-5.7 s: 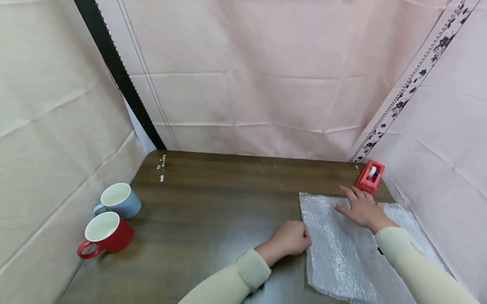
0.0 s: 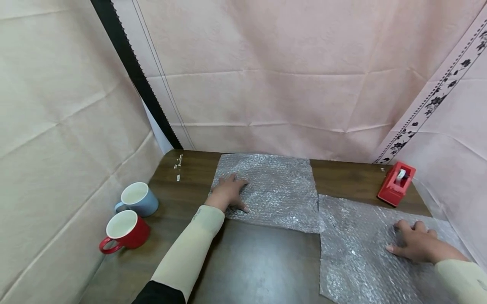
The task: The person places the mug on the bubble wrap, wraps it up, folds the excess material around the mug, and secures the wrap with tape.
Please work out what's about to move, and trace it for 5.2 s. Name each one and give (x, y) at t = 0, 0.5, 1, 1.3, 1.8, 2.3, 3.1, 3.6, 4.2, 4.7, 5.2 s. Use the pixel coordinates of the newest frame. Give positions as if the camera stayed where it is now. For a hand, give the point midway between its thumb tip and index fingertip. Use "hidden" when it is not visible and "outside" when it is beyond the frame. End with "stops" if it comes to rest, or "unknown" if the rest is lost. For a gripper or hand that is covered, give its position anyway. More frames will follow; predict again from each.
light blue mug: (139, 200) (139, 200) (139, 200) (139, 200) (139, 200) (139, 200) (145, 203) (151, 198) (231, 174) (264, 177) (264, 177)
left hand: (246, 195) (246, 193) (246, 194) (245, 195) (245, 195) (195, 182) (142, 196) (151, 190) (231, 167) (268, 171) (260, 175)

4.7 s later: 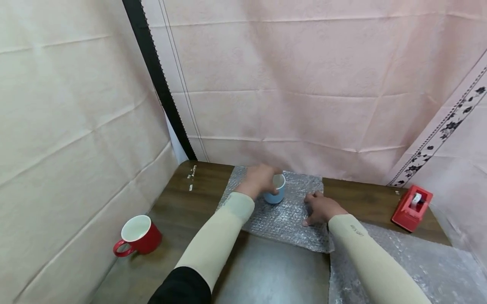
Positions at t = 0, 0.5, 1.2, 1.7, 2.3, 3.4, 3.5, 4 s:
left hand: (278, 183) (270, 187) stops
right hand: (302, 212) (301, 213) (310, 192) (314, 179) (288, 180) (271, 180) stops

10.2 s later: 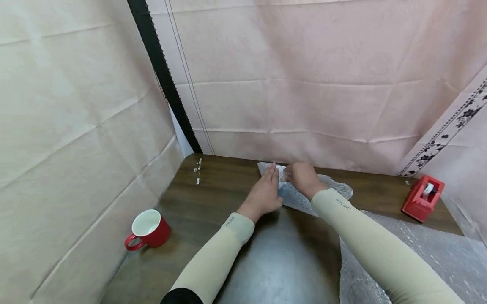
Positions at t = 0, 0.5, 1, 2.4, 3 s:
bubble wrap sheet: (295, 193) (293, 191) (297, 184) (280, 187) (279, 185)
right hand: (282, 175) (281, 176) (333, 164) (279, 179) (278, 190)

